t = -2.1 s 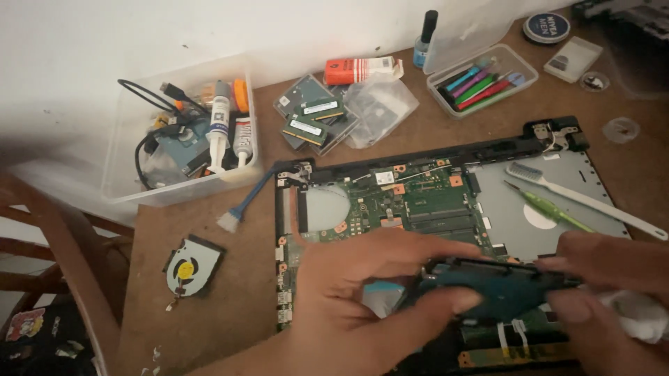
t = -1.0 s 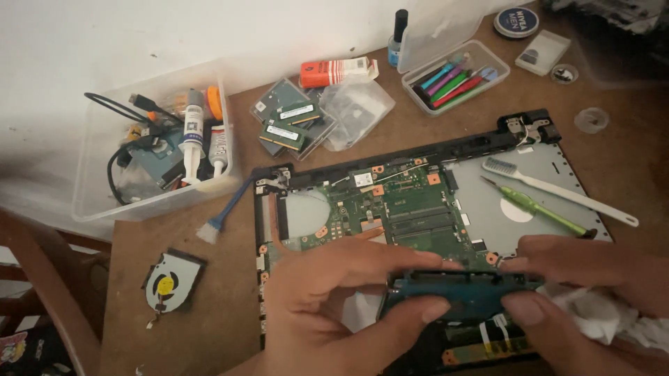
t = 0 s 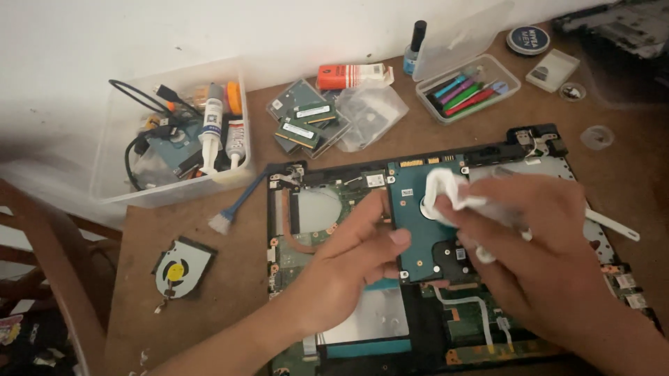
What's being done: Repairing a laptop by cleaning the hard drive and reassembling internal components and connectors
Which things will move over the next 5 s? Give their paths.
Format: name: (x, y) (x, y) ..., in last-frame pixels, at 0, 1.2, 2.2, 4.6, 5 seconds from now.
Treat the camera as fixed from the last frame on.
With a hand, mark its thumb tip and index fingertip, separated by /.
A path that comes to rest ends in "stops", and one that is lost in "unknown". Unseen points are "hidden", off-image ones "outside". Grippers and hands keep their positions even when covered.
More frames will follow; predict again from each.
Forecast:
teal hard drive: (431, 221) (443, 228) outside (625, 22) (625, 22)
crumpled white tissue: (460, 204) (576, 218) outside hidden hidden
left hand: (403, 233)/(426, 201) (397, 230)/(413, 220) (370, 230)/(380, 227) (338, 222)/(344, 217) (274, 224)/(279, 213)
right hand: (473, 236)/(445, 206) (583, 175)/(562, 171) outside unknown

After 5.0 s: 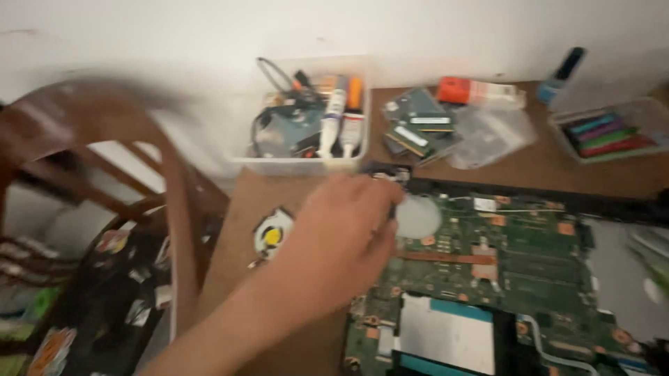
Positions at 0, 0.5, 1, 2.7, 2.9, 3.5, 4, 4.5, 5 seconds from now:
laptop cooling fan: (274, 235) (282, 238) (545, 243) (395, 277) (388, 277) (390, 275) stops
left hand: (385, 223)/(393, 214) (294, 255)/(279, 216) (533, 287)/(583, 200) (418, 276)/(426, 259) (413, 274)/(421, 261) (411, 273)/(416, 259) (417, 269)/(420, 258) (414, 265)/(420, 256) (412, 266)/(420, 257)

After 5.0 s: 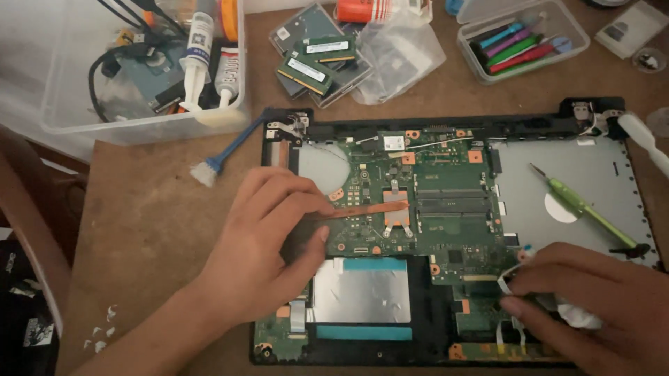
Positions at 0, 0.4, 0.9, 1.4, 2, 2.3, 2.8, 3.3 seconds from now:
crumpled white tissue: (578, 314) (611, 356) (638, 311) (651, 227) outside outside outside outside
green screwdriver: (585, 208) (585, 208) (585, 208) (575, 202) (604, 345) (582, 334) stops
long narrow white ribbon cable: (507, 287) (496, 294) (476, 295) stops
right hand: (514, 305)/(509, 294) (540, 346)/(510, 329) (566, 319)/(558, 287) (594, 222)/(595, 198) (619, 348)/(592, 331) (603, 344)/(571, 326) (603, 345)/(572, 323) (606, 347)/(571, 320)

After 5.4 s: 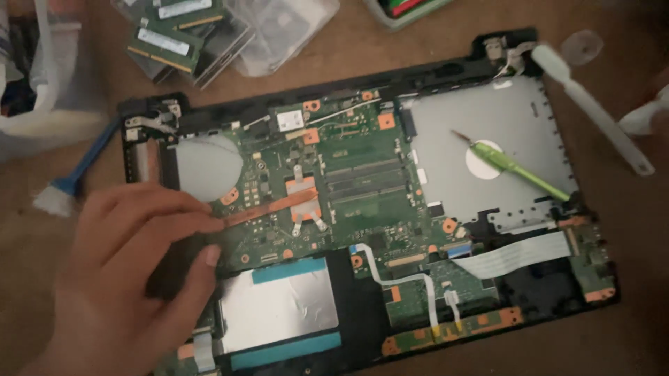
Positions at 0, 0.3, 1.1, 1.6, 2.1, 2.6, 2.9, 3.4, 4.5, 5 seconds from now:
crumpled white tissue: (648, 115) outside hidden hidden hidden hidden (634, 137) stops
laptop cooling fan: (176, 268) (174, 271) (172, 278) (183, 269) (194, 262) (203, 255) (194, 259) (199, 260) (170, 282) (177, 283)
thin metal pry tool: hidden hidden hidden hidden hidden hidden hidden hidden outside (615, 342)
left hand: (211, 244)/(215, 225) (209, 252)/(217, 229) (201, 254)/(205, 231) (195, 248)/(219, 233) (210, 244)/(229, 229) (221, 246)/(231, 227) (208, 246)/(221, 232) (211, 247)/(226, 230) (202, 260)/(213, 240) (213, 262)/(225, 242)
right hand: (566, 135)/(604, 98) (614, 84)/outside (503, 41)/(509, 34) outside outside outside outside outside (615, 244)/(631, 242) (548, 344)/(550, 348)

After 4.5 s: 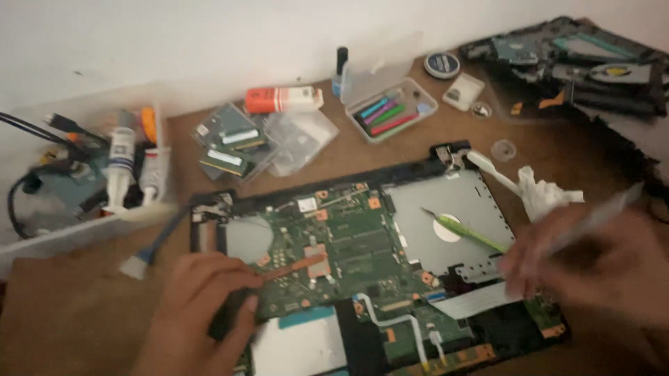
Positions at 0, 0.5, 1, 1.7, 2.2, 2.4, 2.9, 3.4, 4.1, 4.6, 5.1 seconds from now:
laptop cooling fan: (229, 313) (235, 312) (236, 314) (253, 334) (248, 333) stops
thin metal pry tool: (580, 228) (533, 331) (513, 336) (498, 351) (512, 357) (509, 352) (537, 342) (519, 320) (511, 326) stops
left hand: (252, 297)/(259, 282) (260, 297)/(267, 284) (258, 299)/(265, 288) (284, 320)/(282, 306) (279, 320)/(280, 309) (276, 318)/(278, 308) (272, 316)/(275, 307) stops
right hand: (524, 267)/(534, 265) (494, 338)/(497, 342) (477, 346)/(484, 347) (487, 365)/(483, 354) (486, 366)/(487, 365) (488, 363)/(487, 361) (506, 346)/(505, 325) (496, 336)/(501, 331) (491, 346)/(498, 344) (496, 350)/(503, 346) (496, 350)/(507, 347)

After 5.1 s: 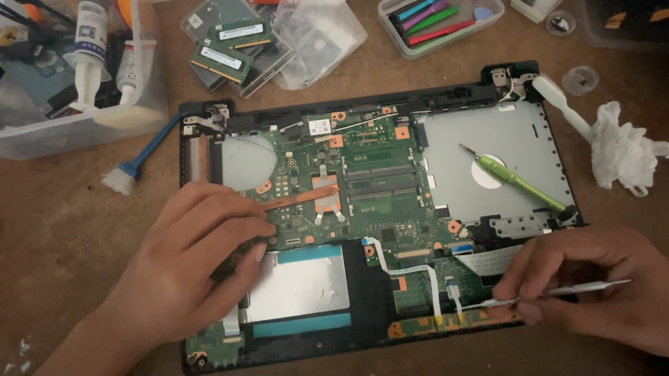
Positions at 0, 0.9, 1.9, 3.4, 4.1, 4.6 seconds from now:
thin metal pry tool: (548, 292) (527, 255) (509, 269) (527, 261) (537, 253) hidden
narrow orange and green circuit board: (454, 322) (454, 331) (445, 333) (420, 341) (432, 338) (430, 337)
long narrow white ribbon cable: (412, 270) (419, 274) (408, 273) (384, 279) (402, 274) (397, 278)
short white ribbon cable: (456, 298) (459, 306) (454, 306) (435, 314) (446, 310) (435, 315)
right hand: (520, 312)/(535, 310) (527, 361)/(505, 315) (477, 344)/(481, 313) (496, 341)/(482, 301) (540, 300)/(507, 286) unknown

